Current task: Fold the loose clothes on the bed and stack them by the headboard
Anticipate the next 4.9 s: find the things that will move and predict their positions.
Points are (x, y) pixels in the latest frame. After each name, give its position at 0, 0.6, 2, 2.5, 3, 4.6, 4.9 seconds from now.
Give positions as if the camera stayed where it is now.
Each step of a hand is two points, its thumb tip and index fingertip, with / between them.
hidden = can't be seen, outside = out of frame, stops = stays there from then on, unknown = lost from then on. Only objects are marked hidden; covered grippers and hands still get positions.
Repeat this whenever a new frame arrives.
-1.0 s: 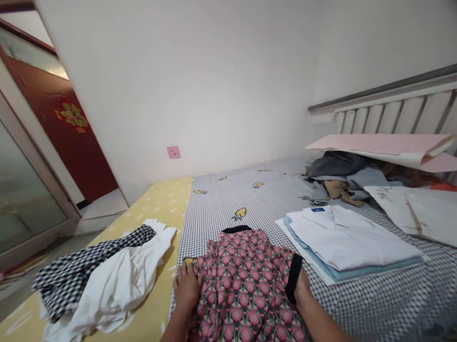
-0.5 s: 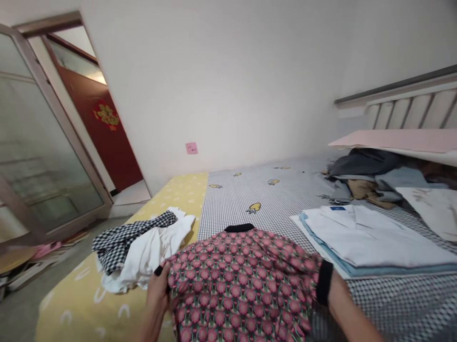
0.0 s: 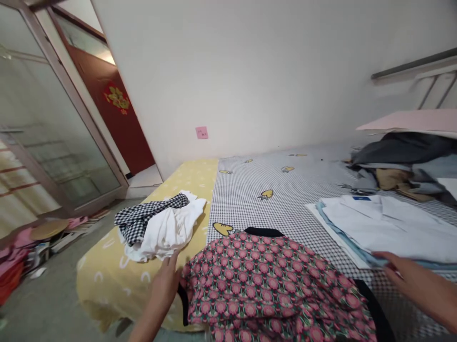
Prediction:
pink floral shirt with black trim: (268, 290) (261, 290) (256, 222) (263, 229) (257, 227) (267, 245) (264, 233)
left hand: (177, 268)/(179, 252) (202, 264)/(203, 259) (219, 193)/(215, 183) (199, 245)/(198, 243) (201, 237)/(197, 247) (195, 290)/(196, 280) (250, 256)/(253, 243)
right hand: (372, 261)/(371, 254) (312, 276)/(316, 278) (292, 194)/(293, 179) unknown

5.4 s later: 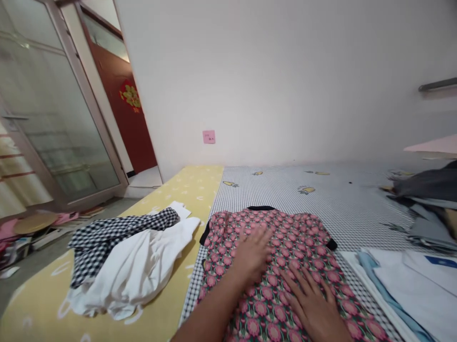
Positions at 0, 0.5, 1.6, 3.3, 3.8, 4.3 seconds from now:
pink floral shirt with black trim: (277, 271) (277, 271) (277, 271) (274, 269) (286, 277) outside
left hand: (262, 252)/(267, 235) (228, 234)/(227, 224) outside/(267, 339) unknown
right hand: (288, 295)/(279, 272) (288, 291)/(280, 269) outside (208, 240)/(209, 244) (261, 237)/(266, 236) outside

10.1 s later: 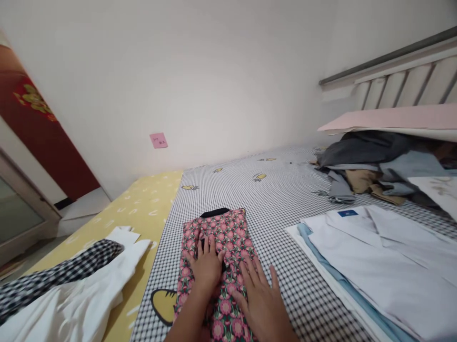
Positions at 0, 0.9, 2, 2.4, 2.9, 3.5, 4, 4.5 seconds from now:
pink floral shirt with black trim: (225, 277) (225, 277) outside outside outside outside outside outside
left hand: (218, 250)/(213, 240) (239, 267)/(242, 250) outside outside unknown
right hand: (233, 287)/(238, 263) (236, 289)/(237, 265) outside outside outside outside outside outside

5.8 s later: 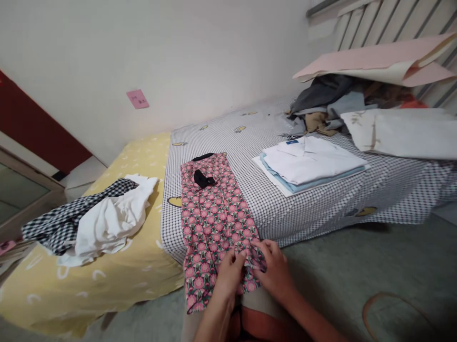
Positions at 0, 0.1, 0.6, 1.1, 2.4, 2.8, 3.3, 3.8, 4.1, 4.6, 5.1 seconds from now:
pink floral shirt with black trim: (214, 220) (216, 221) (222, 222) (228, 228) (210, 198) stops
left hand: (246, 250)/(245, 261) (249, 251)/(250, 260) (248, 277)/(247, 276) (164, 306)/(166, 283) (190, 205)/(196, 205) (189, 202)/(191, 198) (188, 201)/(192, 199) (175, 217)/(182, 216) (178, 209)/(180, 202) (200, 206)/(200, 197) (201, 207)/(201, 197)
right hand: (259, 265)/(253, 244) (265, 258)/(258, 243) unknown

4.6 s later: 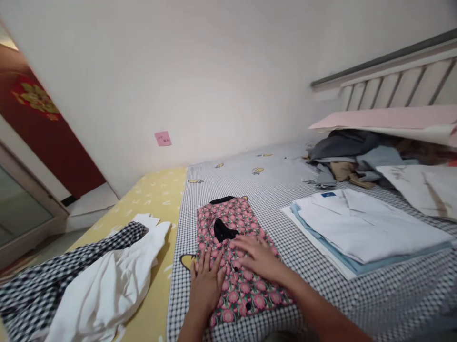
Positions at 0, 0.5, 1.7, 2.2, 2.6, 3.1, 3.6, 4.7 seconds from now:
pink floral shirt with black trim: (236, 256) (236, 256) (236, 255) (239, 267) outside (240, 288) (239, 270) (235, 265)
left hand: (220, 270)/(221, 253) (222, 271)/(222, 255) (202, 322)/(214, 296) (203, 325)/(213, 314) outside (191, 265)/(201, 271) (203, 236)/(206, 243) (216, 254)/(217, 239)
right hand: (238, 257)/(232, 243) (252, 256)/(246, 242) (287, 292)/(269, 273) (296, 288)/(283, 284) outside (264, 246)/(262, 245) (246, 227)/(245, 229) (231, 247)/(226, 233)

